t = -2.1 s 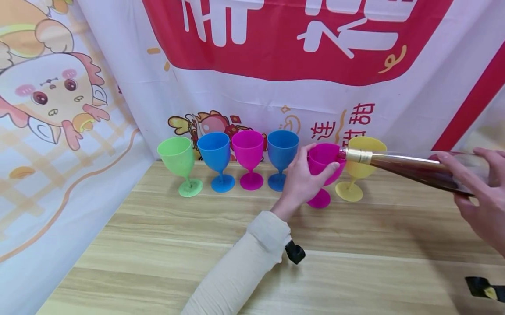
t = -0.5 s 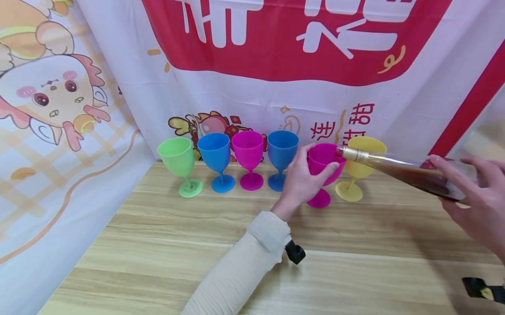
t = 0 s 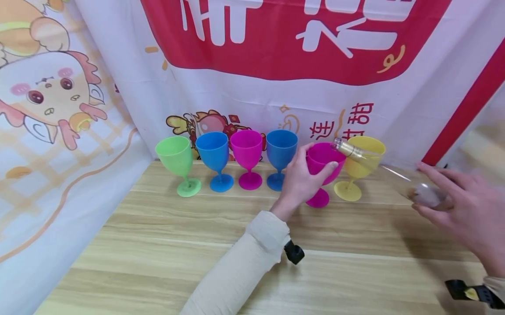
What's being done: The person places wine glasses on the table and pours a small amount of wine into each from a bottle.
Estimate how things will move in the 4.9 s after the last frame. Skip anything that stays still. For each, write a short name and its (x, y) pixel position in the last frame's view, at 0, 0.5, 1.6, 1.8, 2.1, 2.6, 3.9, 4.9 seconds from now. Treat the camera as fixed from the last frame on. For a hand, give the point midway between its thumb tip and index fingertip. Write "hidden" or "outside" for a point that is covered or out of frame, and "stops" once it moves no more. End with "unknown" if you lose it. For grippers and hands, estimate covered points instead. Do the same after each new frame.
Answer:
left hand: (321, 153) (320, 151) (322, 146) (322, 146) (321, 144) (314, 154) (278, 151) (277, 139)
right hand: (409, 181) (389, 184) (393, 190) (394, 192) (393, 197) (395, 199) (389, 199) (387, 199)

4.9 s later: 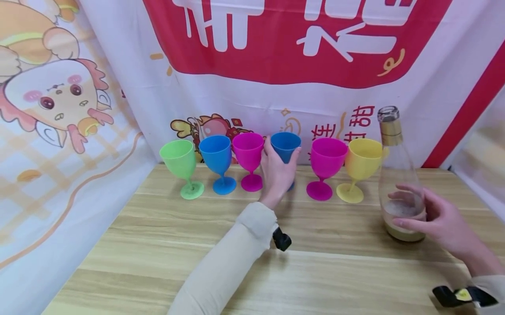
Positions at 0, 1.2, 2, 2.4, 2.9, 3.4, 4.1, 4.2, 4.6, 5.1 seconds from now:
clear glass wine bottle: (398, 182) (393, 179) (387, 181) (388, 180) (389, 181) (394, 178) stops
blue plastic wine glass: (285, 156) (291, 169) (296, 175) stops
left hand: (279, 142) (284, 153) (290, 159) stops
right hand: (389, 201) (404, 193) (406, 187) (409, 185) (413, 184) (417, 187) (422, 187) stops

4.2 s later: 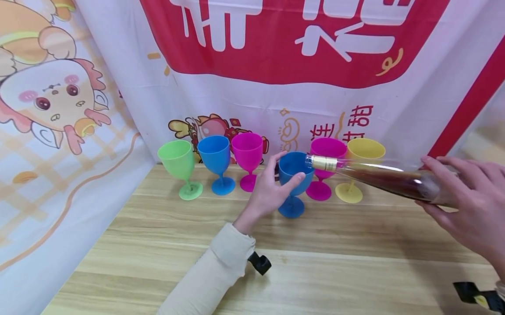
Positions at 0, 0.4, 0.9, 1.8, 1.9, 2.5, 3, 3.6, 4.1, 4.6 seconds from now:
right hand: (421, 187) (422, 186) (423, 185) (420, 179) (418, 178) (419, 175) (422, 181) (423, 178) (423, 180) (424, 185)

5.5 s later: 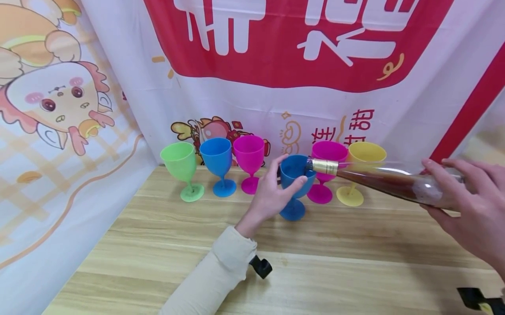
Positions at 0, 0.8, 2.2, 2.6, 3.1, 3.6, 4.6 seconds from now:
clear glass wine bottle: (394, 179) (381, 189) (379, 187) (378, 189) stops
blue plastic wine glass: (297, 179) (297, 180) (293, 167) (292, 162) stops
left hand: (292, 165) (291, 164) (286, 151) (286, 146) (288, 144) (287, 145) (249, 162)
right hand: (421, 183) (396, 194) (376, 196) stops

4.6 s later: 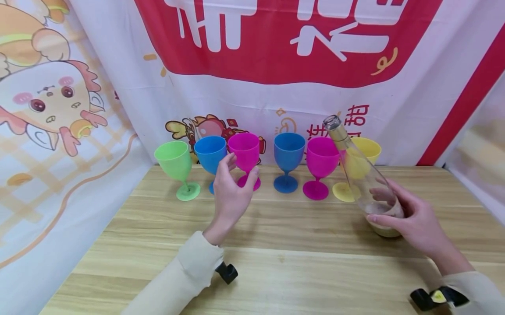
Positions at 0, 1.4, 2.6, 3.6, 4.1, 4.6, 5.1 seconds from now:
magenta plastic wine glass: (245, 156) (252, 151) (253, 151) (252, 165) (261, 174) (274, 181) (280, 183)
left hand: (243, 160) (246, 148) (245, 137) (244, 150) (250, 159) (264, 166) (271, 169)
right hand: (370, 195) (369, 195) (366, 198) (374, 196) (382, 192) (388, 191) (389, 189)

